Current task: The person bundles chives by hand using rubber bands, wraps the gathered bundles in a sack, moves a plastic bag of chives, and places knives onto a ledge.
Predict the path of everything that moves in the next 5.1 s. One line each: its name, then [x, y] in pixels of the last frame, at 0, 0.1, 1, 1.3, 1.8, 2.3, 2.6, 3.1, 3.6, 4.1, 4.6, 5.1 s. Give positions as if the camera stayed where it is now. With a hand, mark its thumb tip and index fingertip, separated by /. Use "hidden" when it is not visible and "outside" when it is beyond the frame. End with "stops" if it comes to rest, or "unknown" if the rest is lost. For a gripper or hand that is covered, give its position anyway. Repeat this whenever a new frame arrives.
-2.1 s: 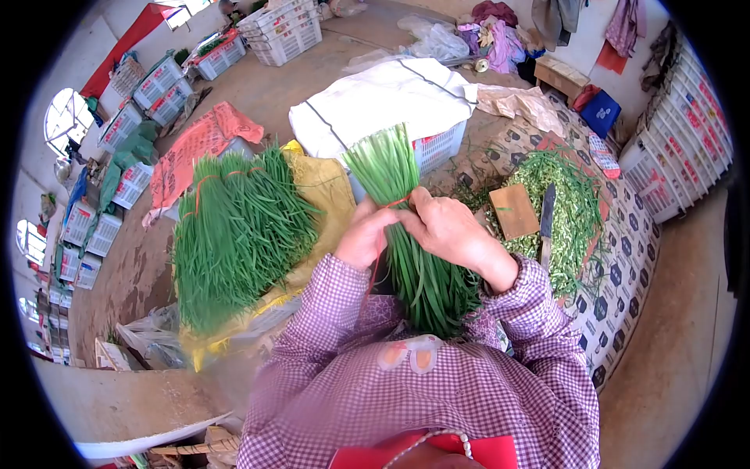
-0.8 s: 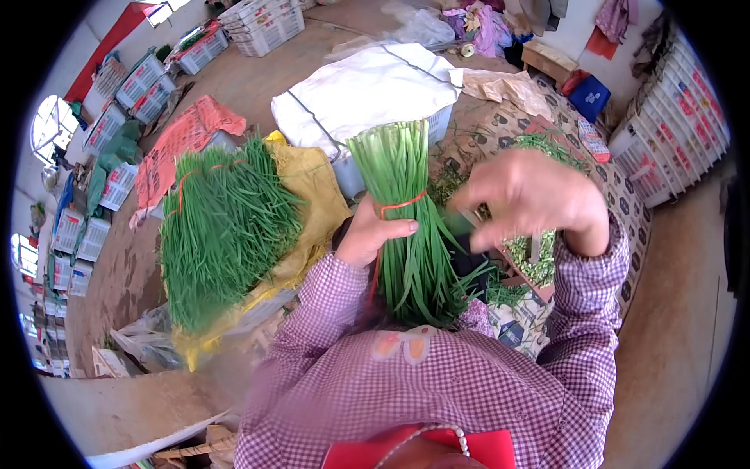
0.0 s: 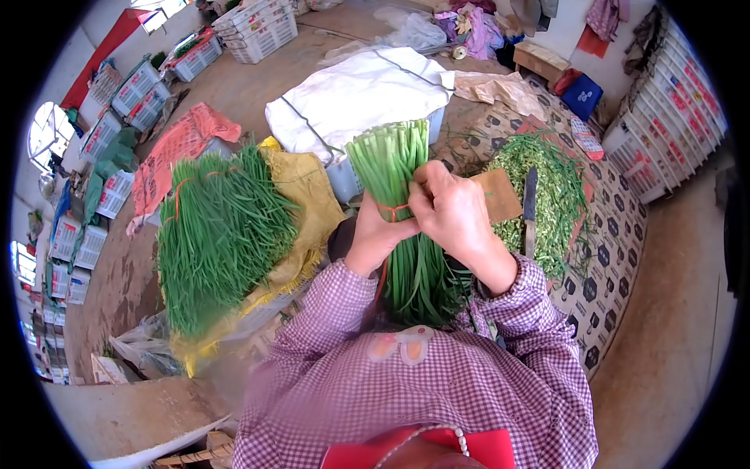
chive bundle with red tie: [405, 234] [407, 236] [399, 231] [403, 231] [408, 231] [403, 223] [395, 210] [376, 206] [407, 197] [417, 193] [418, 189] [424, 149]
left hand: [423, 223]/[403, 178] [421, 224]/[401, 180] [404, 222]/[401, 186] [410, 223]/[402, 182] [416, 226]/[404, 182] [408, 217]/[402, 181] [395, 204]/[384, 160] [385, 188]/[370, 142] [421, 200]/[387, 129] [440, 202]/[417, 143] [410, 158]/[385, 108] [445, 181]/[412, 125]
right hand: [417, 184]/[425, 178] [437, 162]/[445, 161] [413, 198]/[405, 185] [400, 188]/[393, 166] [437, 139]/[440, 136] [471, 220]/[470, 197] [395, 244]/[419, 164] [401, 206]/[417, 124] [402, 149]/[398, 100] [418, 137]/[411, 91] [409, 118]/[407, 88] [397, 140]/[442, 88]

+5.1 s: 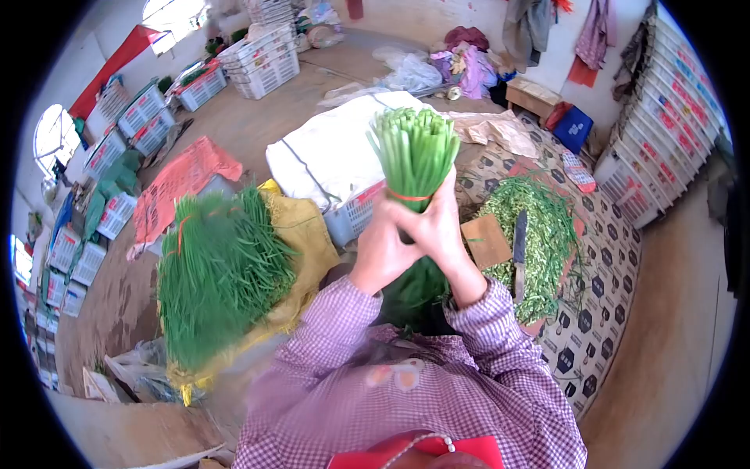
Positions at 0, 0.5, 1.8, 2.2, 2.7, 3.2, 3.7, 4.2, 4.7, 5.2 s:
chive bundle with red tie: [412, 209] [416, 233] [319, 209] [272, 219] [139, 274] [188, 273] [191, 274] [188, 275] [189, 273] [171, 249]
left hand: [432, 238]/[402, 186] [425, 249]/[413, 195] [303, 179]/[304, 172] [268, 199]/[264, 186] [123, 251]/[115, 246] [181, 252]/[164, 256] [181, 255]/[169, 259] [175, 253]/[163, 260] [184, 253]/[168, 246] [186, 254]/[169, 245]
right hand: [388, 201]/[430, 150] [419, 192]/[420, 156] [375, 215]/[364, 201] [320, 277]/[321, 276] [362, 293]/[362, 287] [371, 290]/[373, 286] [369, 289]/[372, 284] [381, 270]/[379, 264] [215, 231]/[208, 218] [198, 264]/[187, 240]

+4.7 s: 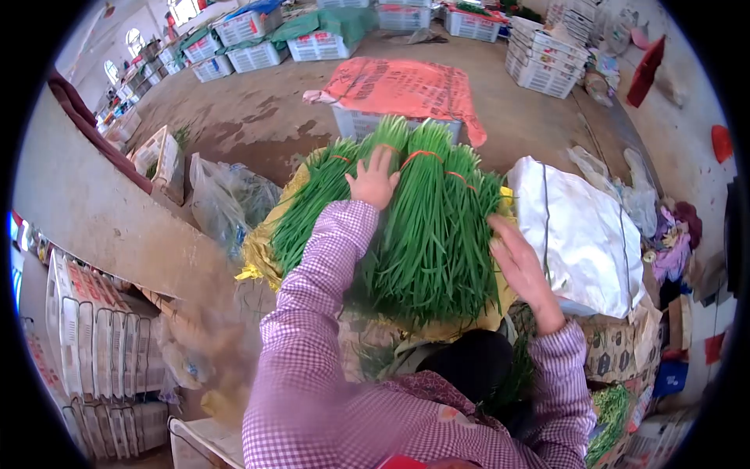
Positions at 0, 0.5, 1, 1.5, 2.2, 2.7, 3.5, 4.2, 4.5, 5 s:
chive bundle with red tie: [382, 202] [387, 161] [382, 177] [354, 194] stops
left hand: [397, 178]/[385, 152] [397, 182]/[388, 154] [394, 168]/[387, 145] [438, 271]/[444, 245] [503, 388]/[522, 377] [487, 439]/[498, 422] [463, 263]/[470, 258] [322, 236]/[328, 226] [323, 246]/[326, 244] [328, 173]/[326, 168]
right hand: [495, 247]/[495, 220] [410, 216]/[420, 179] unknown

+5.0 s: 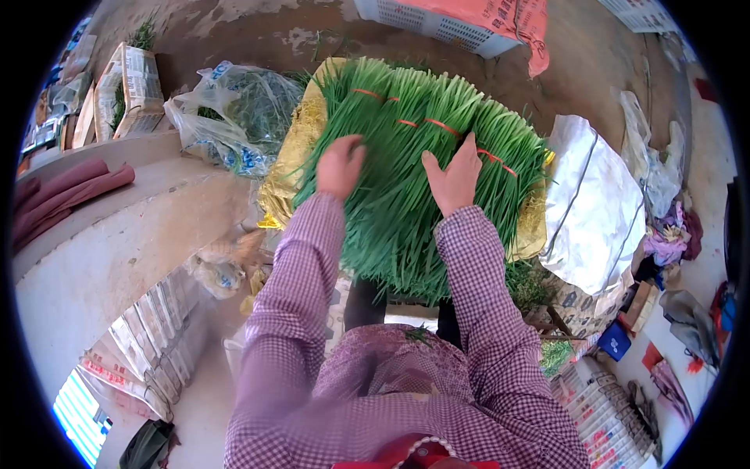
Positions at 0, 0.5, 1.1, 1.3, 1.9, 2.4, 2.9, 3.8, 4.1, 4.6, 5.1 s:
chive bundle with red tie: [387, 164] [395, 154] [374, 165] [369, 152] [367, 152] [369, 158] [362, 132] [366, 140] [365, 134] [368, 140] [368, 140]
chive bundle with red tie: [422, 170] [424, 169] [409, 180] [405, 157] [406, 156] [403, 162] stops
chive bundle with long red tie: [486, 188] [486, 188] [486, 188] [486, 188] [486, 188] [486, 188] [474, 204] [440, 193] stops
left hand: [361, 149]/[356, 134] [411, 135]/[399, 129] [384, 148]/[373, 130] [371, 121]/[354, 114] [383, 131]/[353, 103] [382, 133]/[352, 108] [416, 155]/[382, 107] [400, 125]/[365, 103] [396, 125]/[359, 105] [406, 127]/[369, 105] [394, 128]/[359, 106]
right hand: [426, 156]/[472, 135] [424, 149]/[465, 139] [411, 175]/[460, 139] [406, 152]/[446, 129] [404, 161]/[440, 125] [473, 163]/[520, 144] [485, 182]/[526, 166] [482, 158]/[518, 154] [494, 162]/[519, 155] [446, 107]/[453, 90] [454, 156]/[498, 132]

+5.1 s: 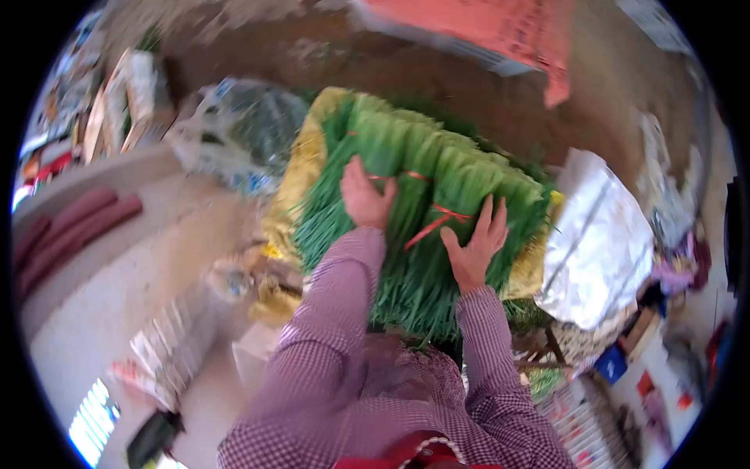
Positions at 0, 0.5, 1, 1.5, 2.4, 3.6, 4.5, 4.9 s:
grey-green woven sack with yellow edge: hidden hidden [400, 354] [395, 286] [334, 364] [387, 447] [434, 243] [484, 271]
left hand: [390, 179]/[354, 156] [351, 233]/[318, 211] [336, 400]/[318, 395] [359, 403]/[350, 388] [322, 365]/[316, 355] [222, 433]/[222, 415] [406, 220]/[384, 189] [459, 233]/[440, 195]
right hand: [444, 226]/[496, 199] [429, 213]/[481, 185] [422, 363]/[421, 351] [401, 303]/[402, 295] [343, 403]/[340, 401] [507, 447]/[510, 441] [525, 267]/[529, 261] [558, 284]/[562, 276]

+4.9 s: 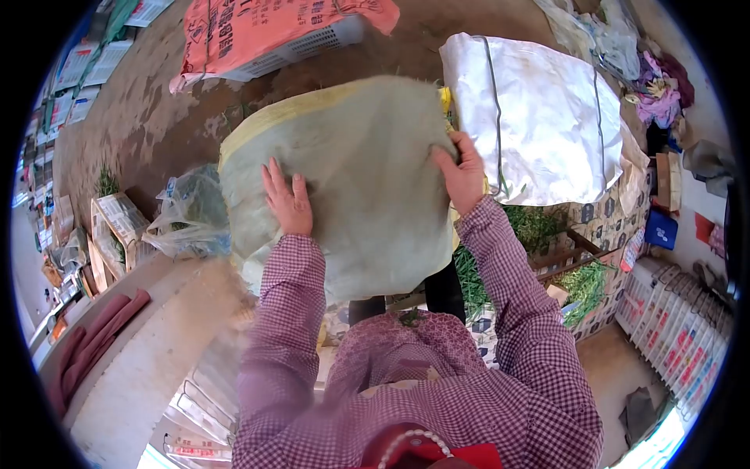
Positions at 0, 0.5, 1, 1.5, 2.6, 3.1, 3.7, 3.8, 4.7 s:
grey-green woven sack with yellow edge: [346, 190] [344, 189] [319, 189] [311, 184] [322, 153] [341, 169] [370, 189] [368, 191] [458, 211]
left hand: [298, 174]/[272, 159] [343, 139]/[333, 113] [246, 166]/[224, 163] [238, 177]/[237, 177] [329, 166]/[290, 150] [322, 161]/[283, 149] [320, 156]/[285, 148] [317, 157]/[285, 151] [483, 237]/[480, 199]
right hand: [431, 153]/[436, 143] [450, 149]/[461, 137] [370, 156]/[390, 126] [373, 156]/[390, 130] [368, 145]/[387, 117] [411, 151]/[425, 132] [467, 257]/[470, 246] [462, 317]/[465, 307] [517, 345]/[513, 340]

